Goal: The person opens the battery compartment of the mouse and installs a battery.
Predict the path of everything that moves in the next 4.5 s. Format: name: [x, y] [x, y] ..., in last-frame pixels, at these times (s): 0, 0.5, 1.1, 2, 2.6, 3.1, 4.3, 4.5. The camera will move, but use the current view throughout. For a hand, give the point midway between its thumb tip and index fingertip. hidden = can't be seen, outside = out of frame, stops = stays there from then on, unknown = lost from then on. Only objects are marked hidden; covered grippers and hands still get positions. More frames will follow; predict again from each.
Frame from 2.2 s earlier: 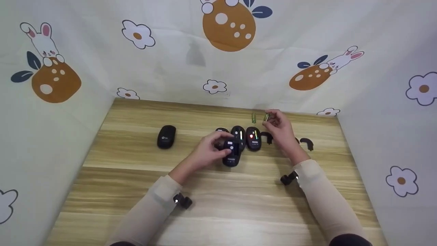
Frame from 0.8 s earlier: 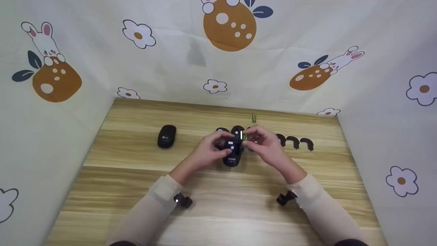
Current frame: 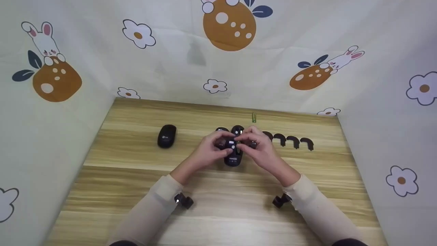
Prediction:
black wireless mouse: [233, 151] [234, 150] [234, 149] [235, 150] [232, 148] [229, 143] [208, 136] [207, 136]
green battery: [238, 146] hidden hidden hidden [236, 144] [233, 138] [212, 132] [211, 132]
left hand: [231, 145] [231, 144] [232, 144] [232, 145] [229, 141] [223, 143] [203, 138] [201, 138]
right hand: [233, 145] [235, 141] [235, 142] [236, 142] [232, 150] [228, 145] [209, 139] [208, 138]

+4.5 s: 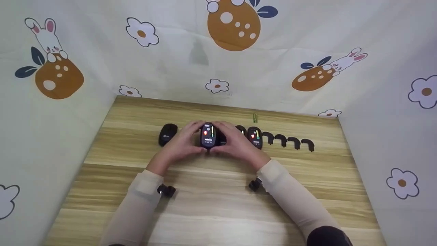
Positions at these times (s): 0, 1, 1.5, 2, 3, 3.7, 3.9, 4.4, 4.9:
left hand: [203, 138] [202, 141] [203, 142] [202, 140] [171, 126] [162, 131] [162, 134] [163, 136] [165, 137]
right hand: [209, 138] [205, 141] [206, 143] [205, 140] [181, 135] [169, 136] stops

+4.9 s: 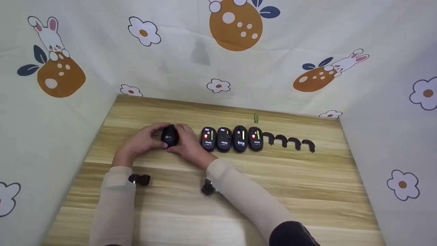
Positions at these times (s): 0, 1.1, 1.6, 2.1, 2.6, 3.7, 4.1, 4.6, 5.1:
black wireless mouse: [170, 135] [184, 129] [196, 130] [210, 135] [223, 140] [233, 143] stops
left hand: [166, 137] [179, 130] [193, 131] [207, 136] [220, 142] [227, 145] [229, 145] stops
right hand: [168, 138] [181, 132] [194, 133] [208, 138] [222, 144] [233, 145] [235, 147] stops

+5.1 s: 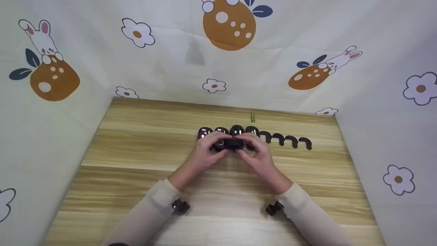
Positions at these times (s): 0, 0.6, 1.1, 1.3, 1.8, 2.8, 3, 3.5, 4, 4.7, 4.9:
black wireless mouse: [233, 144] [233, 149] [233, 151] stops
black battery cover: hidden [234, 143] [234, 144] [234, 144] [233, 146] [234, 143] [235, 142] [241, 136] [252, 135] [279, 133] [287, 131]
right hand: [234, 146] [234, 145] [233, 146] [233, 146] [232, 147] [233, 144] [234, 143] [241, 138] [250, 137] [278, 135] [286, 135]

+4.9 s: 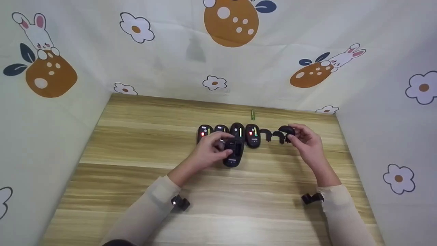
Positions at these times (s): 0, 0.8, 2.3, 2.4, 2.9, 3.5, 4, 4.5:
black battery cover: [287, 130] [309, 130] [321, 140] [321, 140] [319, 141] stops
right hand: [286, 133] [308, 133] [322, 141] [322, 141] [319, 143] [319, 136] [291, 124] [268, 115]

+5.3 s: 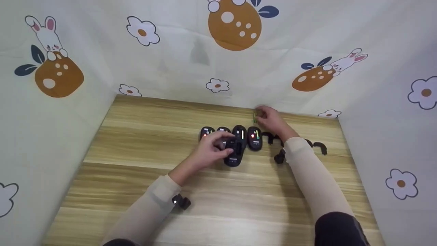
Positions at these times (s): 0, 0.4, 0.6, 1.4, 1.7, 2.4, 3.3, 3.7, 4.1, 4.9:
green battery: [255, 118] [255, 116] [256, 116] [260, 115] [260, 114] [254, 121] [243, 142] [240, 147] stops
right hand: [253, 116] [250, 118] [250, 119] [254, 118] [256, 116] [253, 120] [244, 139] [238, 144] [237, 146] [238, 149]

